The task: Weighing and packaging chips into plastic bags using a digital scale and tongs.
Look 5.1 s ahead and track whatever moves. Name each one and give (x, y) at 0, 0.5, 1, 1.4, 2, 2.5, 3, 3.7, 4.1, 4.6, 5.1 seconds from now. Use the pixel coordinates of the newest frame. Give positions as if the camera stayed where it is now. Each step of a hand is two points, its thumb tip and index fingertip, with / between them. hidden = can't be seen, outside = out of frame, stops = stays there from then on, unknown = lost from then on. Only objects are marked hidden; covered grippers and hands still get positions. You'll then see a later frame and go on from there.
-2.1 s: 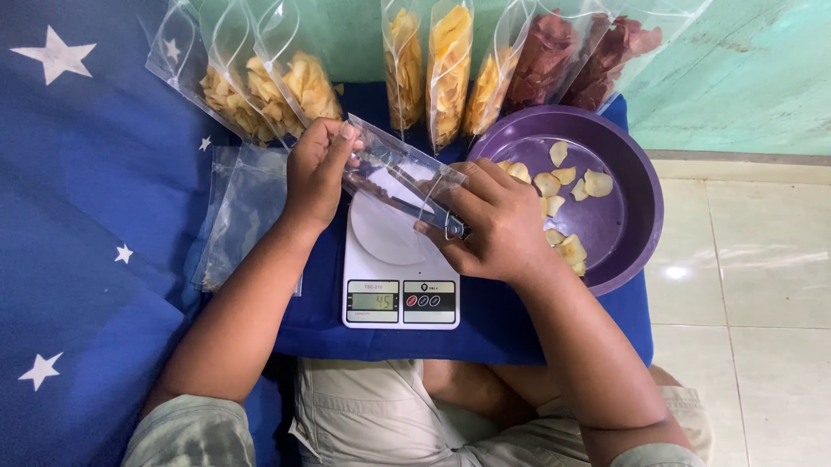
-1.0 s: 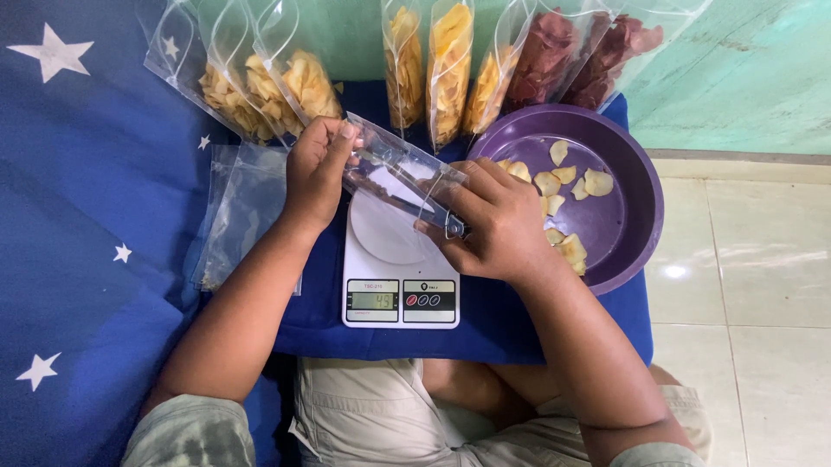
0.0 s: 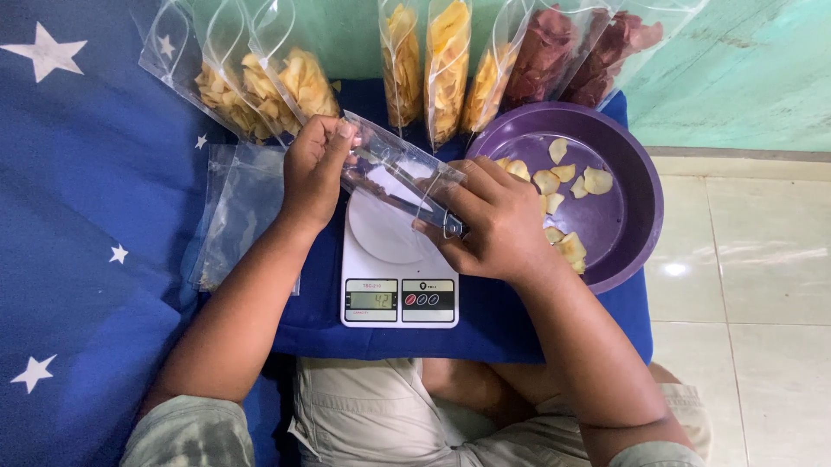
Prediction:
clear plastic zip bag: (400, 171) (400, 172) (397, 169) (396, 172) (399, 169) (403, 172) (404, 171) (406, 167) (409, 158) (411, 192) (404, 205)
metal tongs: (404, 191) (404, 192) (400, 190) (398, 193) (402, 192) (405, 192) (406, 192) (408, 189) (415, 181) (411, 201) (424, 223)
left hand: (351, 126)/(355, 139) (350, 126)/(356, 137) (346, 126)/(355, 136) (344, 124)/(354, 135) (340, 125)/(350, 131) (334, 125)/(347, 132) (329, 124)/(343, 134) (339, 125)/(345, 129) (374, 170)/(332, 93) (432, 261)/(410, 148) (435, 234)/(406, 145)
right hand: (416, 215)/(433, 199) (416, 215)/(432, 196) (413, 220)/(424, 194) (418, 219)/(417, 185) (420, 214)/(420, 183) (423, 212)/(427, 179) (423, 213)/(427, 180) (424, 210)/(429, 177) (436, 208)/(447, 175) (420, 221)/(429, 192) (415, 243)/(424, 199)

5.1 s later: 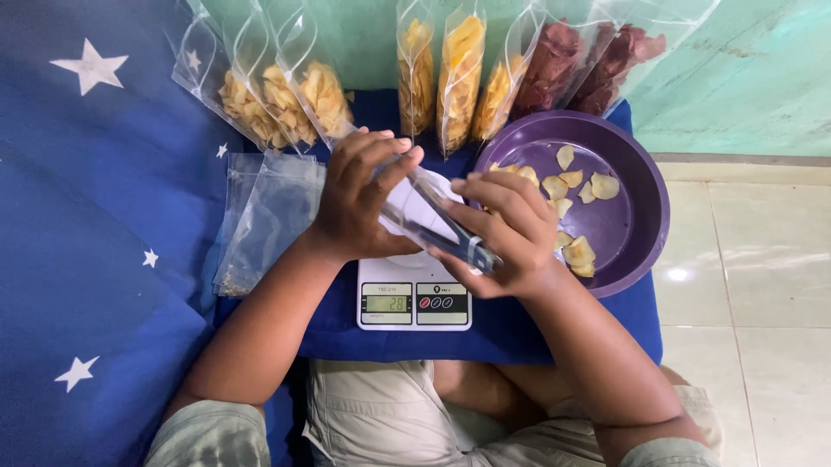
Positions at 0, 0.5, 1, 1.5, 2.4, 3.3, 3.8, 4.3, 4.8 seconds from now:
clear plastic zip bag: (421, 210) (384, 184) (380, 180) (384, 176) stops
metal tongs: (441, 227) (605, 229) (591, 180) (565, 176) (536, 186) (647, 155) (622, 160) (609, 153) (612, 156)
left hand: (448, 238)/(423, 153) (432, 212)/(368, 126) (428, 218)/(361, 121) (434, 209)/(363, 119) (432, 206)/(366, 119) (428, 194)/(363, 120) stops
right hand: (432, 245)/(441, 204) (659, 293)/(664, 199) (611, 197)/(628, 112) (579, 176)/(597, 110) (516, 205)/(524, 141) (651, 127)/(705, 133) (637, 138)/(663, 132) (613, 141)/(656, 130) (633, 136)/(663, 127)

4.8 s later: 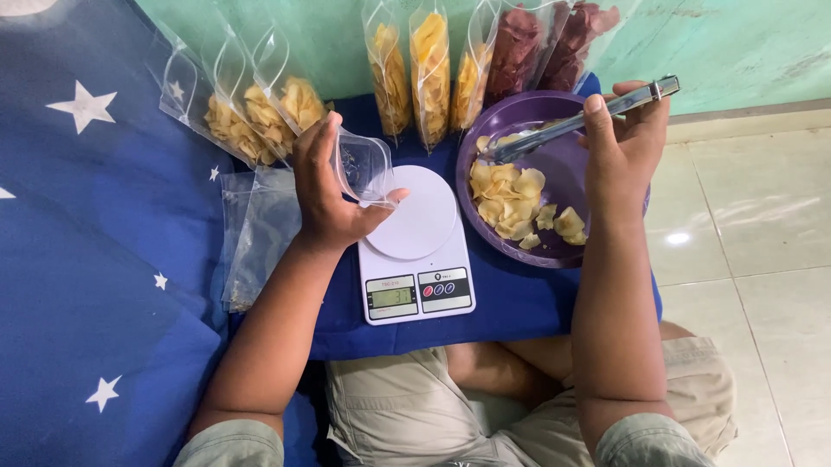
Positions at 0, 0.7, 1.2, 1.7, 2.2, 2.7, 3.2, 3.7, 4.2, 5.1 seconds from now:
clear plastic zip bag: (364, 169) (362, 169) (364, 169) (365, 169) (367, 169) (370, 169) (369, 169) (377, 174) (388, 170) (394, 173)
metal tongs: (576, 123) (590, 121) (582, 122) (567, 124) (573, 123) (564, 125) (570, 123) (585, 117) (583, 138) (583, 107)
pale yellow chip: hidden hidden hidden hidden hidden hidden hidden (484, 139) (450, 150) (514, 125)
left hand: (406, 185)/(334, 122) (406, 185)/(333, 122) (405, 185)/(332, 123) (406, 185)/(336, 123) (408, 185)/(337, 122) (410, 185)/(340, 123) (410, 184)/(340, 121) (419, 193)/(339, 129) (425, 202)/(351, 119) (427, 215)/(372, 124)
right hand: (593, 100)/(620, 88) (591, 101)/(616, 92) (581, 104)/(606, 94) (562, 110)/(588, 101) (570, 108)/(599, 100) (559, 113)/(590, 102) (561, 112)/(591, 101) (588, 108)/(626, 97) (606, 142)/(643, 114) (557, 95)/(607, 82)

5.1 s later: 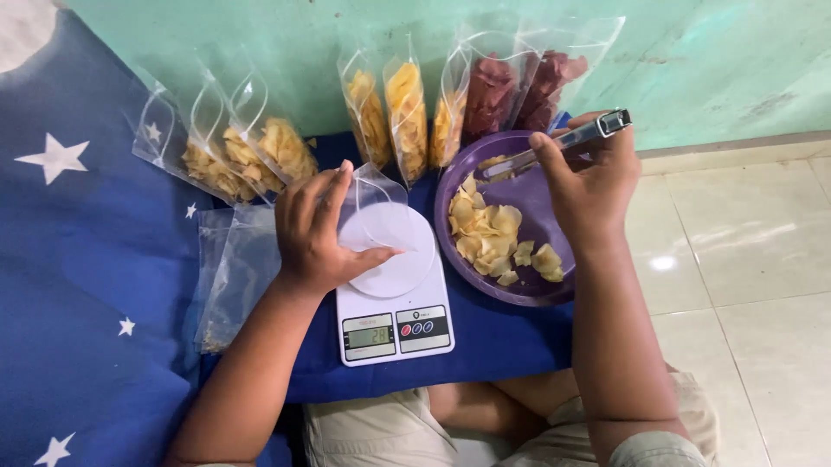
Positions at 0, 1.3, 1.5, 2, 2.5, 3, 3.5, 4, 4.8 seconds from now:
metal tongs: (556, 148) (562, 148) (554, 155) (521, 178) (555, 155) (545, 155) (523, 163) (521, 162) (536, 158)
pale yellow chip: (491, 165) (452, 176) (434, 184) (398, 233) hidden hidden hidden hidden hidden
right hand: (531, 137)/(577, 126) (582, 126)/(602, 124) (594, 141)/(605, 130) (548, 173)/(569, 150) (590, 131)/(602, 120) (543, 140)/(574, 130) (500, 151)/(535, 149) (496, 154)/(529, 153) (512, 145)/(544, 151)

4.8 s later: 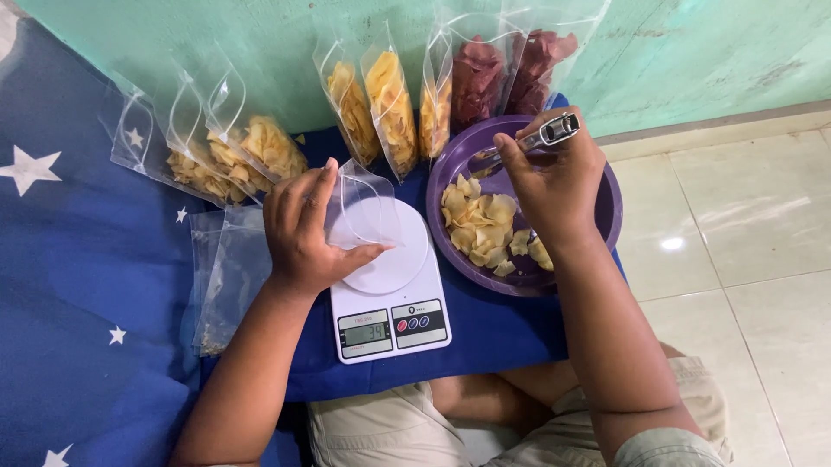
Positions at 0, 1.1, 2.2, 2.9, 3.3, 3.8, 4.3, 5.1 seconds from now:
metal tongs: (522, 147) (509, 161) (505, 160) (536, 139) (529, 138) (523, 141) (528, 140) (535, 138)
right hand: (496, 135)/(530, 138) (477, 174)/(490, 129) (475, 163)/(493, 125) (521, 127)/(553, 108) (517, 128)/(549, 115) (512, 131)/(540, 119) (516, 130)/(543, 119) (522, 128)/(554, 117)

